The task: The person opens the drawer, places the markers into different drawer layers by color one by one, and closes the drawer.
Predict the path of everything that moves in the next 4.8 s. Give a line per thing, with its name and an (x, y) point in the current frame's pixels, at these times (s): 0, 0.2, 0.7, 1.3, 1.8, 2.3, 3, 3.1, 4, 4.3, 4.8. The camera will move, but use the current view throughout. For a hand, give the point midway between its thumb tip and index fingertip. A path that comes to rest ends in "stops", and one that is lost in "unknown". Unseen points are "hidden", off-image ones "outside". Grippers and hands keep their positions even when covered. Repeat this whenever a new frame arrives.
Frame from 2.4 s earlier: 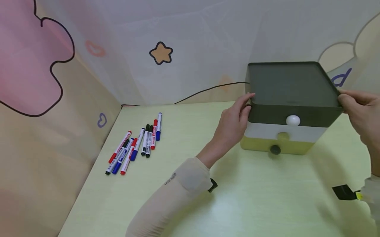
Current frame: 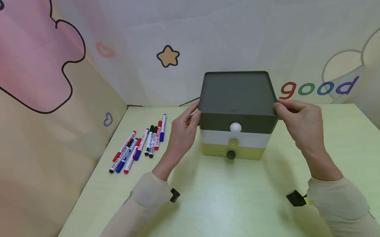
dark green drawer with white knob: (237, 122) (235, 122) (231, 120) (231, 120) (231, 120) (231, 120) (231, 120) (231, 120) (232, 122) (233, 125) (233, 129)
left hand: (202, 107) (199, 107) (196, 106) (198, 112) (219, 122) (229, 125) (232, 125) (232, 125) (231, 128) (232, 132) (232, 141)
right hand: (274, 104) (271, 104) (266, 102) stops

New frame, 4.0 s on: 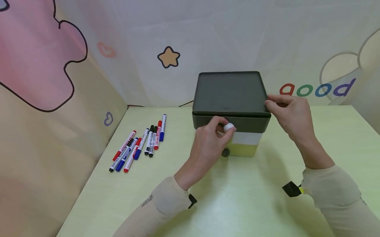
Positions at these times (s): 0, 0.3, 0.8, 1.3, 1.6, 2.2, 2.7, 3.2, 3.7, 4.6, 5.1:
dark green drawer with white knob: (231, 122) (231, 124) (232, 129) (232, 132) (232, 135) (233, 135) (233, 140) (234, 145) (233, 148) stops
left hand: (230, 127) (231, 131) (231, 140) (231, 147) (232, 153) (232, 154) (233, 164) (234, 175) (233, 182) (233, 187) (227, 183)

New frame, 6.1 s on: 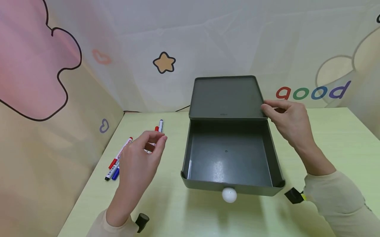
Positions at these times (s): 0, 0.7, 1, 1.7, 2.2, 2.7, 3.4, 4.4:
left hand: (169, 137) (156, 130) (158, 132) (164, 132) (164, 130) (166, 133) (169, 134) (169, 123)

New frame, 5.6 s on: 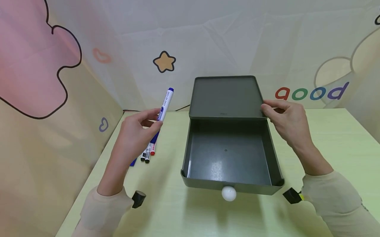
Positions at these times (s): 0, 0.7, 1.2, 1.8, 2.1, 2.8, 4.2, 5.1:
blue-capped white marker: (162, 115) (185, 122) (210, 126) (228, 142) (231, 154) (231, 162) (219, 180) (219, 180)
left hand: (166, 117) (186, 125) (206, 132) (219, 147) (221, 155) (220, 161) (216, 151) (172, 128)

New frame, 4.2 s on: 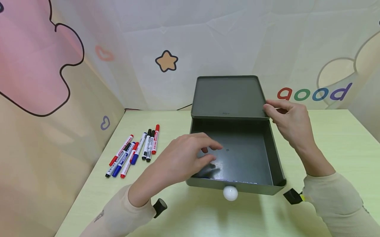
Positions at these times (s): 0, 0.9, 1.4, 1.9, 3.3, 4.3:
blue-capped white marker: (138, 148) (138, 148) (138, 148) (138, 148) (138, 148) (144, 143)
left hand: (218, 151) (174, 127) (158, 122) (151, 126) (146, 139) (146, 144)

